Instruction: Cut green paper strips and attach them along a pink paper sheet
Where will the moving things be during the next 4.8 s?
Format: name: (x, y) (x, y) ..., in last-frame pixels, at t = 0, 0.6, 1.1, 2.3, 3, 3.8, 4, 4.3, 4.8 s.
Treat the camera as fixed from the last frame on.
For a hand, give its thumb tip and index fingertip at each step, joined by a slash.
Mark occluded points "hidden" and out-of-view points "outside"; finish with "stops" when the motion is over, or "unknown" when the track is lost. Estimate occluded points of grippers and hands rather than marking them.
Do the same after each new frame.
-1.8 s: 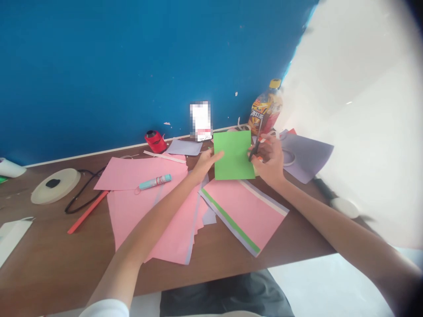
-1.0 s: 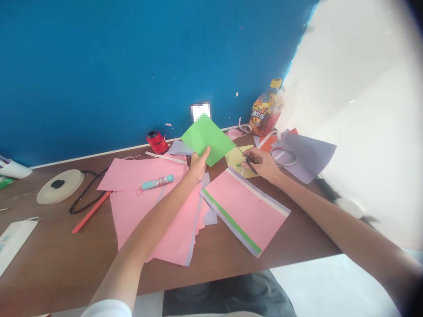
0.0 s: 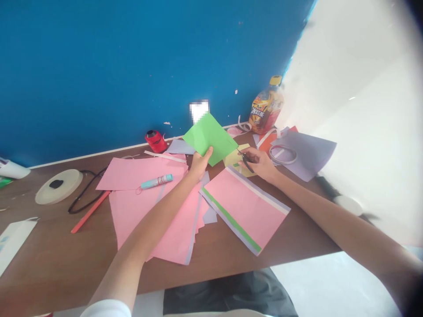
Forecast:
right hand: (246, 165)/(248, 158) (245, 165)/(244, 159) (246, 164)/(244, 157) (247, 164)/(244, 156) (247, 165)/(245, 158) (254, 160)/(251, 157) (253, 163)/(250, 161) stops

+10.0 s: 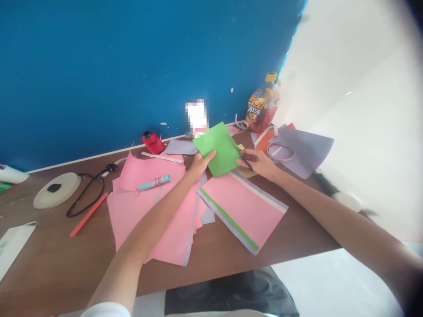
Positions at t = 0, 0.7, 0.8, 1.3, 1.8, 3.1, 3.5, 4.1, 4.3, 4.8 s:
green paper sheet: (217, 149) (222, 152) (222, 153) (225, 157) (224, 158) (224, 158) (216, 149) (210, 146) stops
green paper strip: hidden hidden hidden hidden hidden (235, 138) (233, 163) stops
left hand: (224, 154)/(224, 148) (228, 155)/(229, 151) (229, 156)/(231, 152) (232, 161)/(232, 154) (233, 164)/(233, 157) (234, 165)/(234, 154) (226, 155)/(223, 145) unknown

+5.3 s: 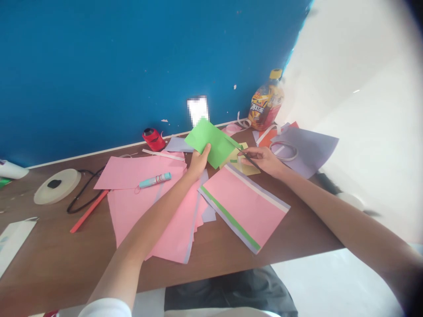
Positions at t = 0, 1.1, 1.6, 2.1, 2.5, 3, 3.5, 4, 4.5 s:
left hand: (219, 146)/(217, 141) (218, 146)/(217, 141) (218, 146)/(215, 141) (221, 148)/(217, 139) (223, 149)/(219, 141) (228, 153)/(224, 142) stops

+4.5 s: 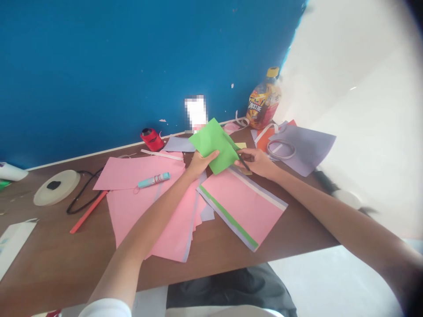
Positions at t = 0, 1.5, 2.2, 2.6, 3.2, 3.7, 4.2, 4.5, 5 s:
green paper sheet: (214, 145) (216, 148) (223, 157) (225, 158) (223, 157) (222, 158) (222, 158) (222, 158) (197, 138)
left hand: (227, 154)/(222, 141) (221, 148)/(221, 145) (229, 156)/(229, 149) (230, 157)/(230, 148) (230, 158)/(228, 150) (229, 157)/(228, 149) (229, 157)/(228, 149) (229, 158)/(228, 151) (207, 141)/(208, 142)

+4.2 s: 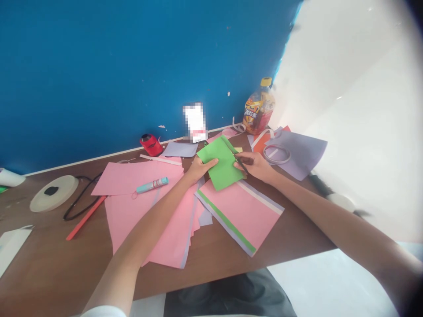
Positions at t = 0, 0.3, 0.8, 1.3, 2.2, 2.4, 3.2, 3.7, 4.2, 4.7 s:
green paper sheet: (220, 163) (220, 163) (196, 143) (198, 151) stops
black-handled scissors: (237, 159) (237, 159) (238, 160) (234, 166) (239, 159) (242, 154) (243, 152) (247, 154) stops
green paper strip: hidden (230, 145) (230, 145) (223, 158) (216, 160) (216, 161) (223, 160) (215, 162) (218, 161) (221, 164)
left hand: (227, 162)/(226, 153) (227, 163)/(226, 155) (206, 146)/(207, 147) (224, 156)/(226, 156) (210, 149)/(210, 158) (204, 149)/(206, 157) (223, 158)/(224, 162) (208, 149)/(208, 161) (206, 159)/(205, 150) (224, 166)/(231, 165)
right hand: (242, 169)/(240, 163) (242, 168)/(241, 164) (243, 166)/(242, 163) (246, 171)/(240, 168) (247, 164)/(249, 156) (254, 160)/(254, 156) (259, 160)/(254, 156) (235, 179)/(235, 168) (237, 176)/(233, 160) (237, 179)/(230, 162)

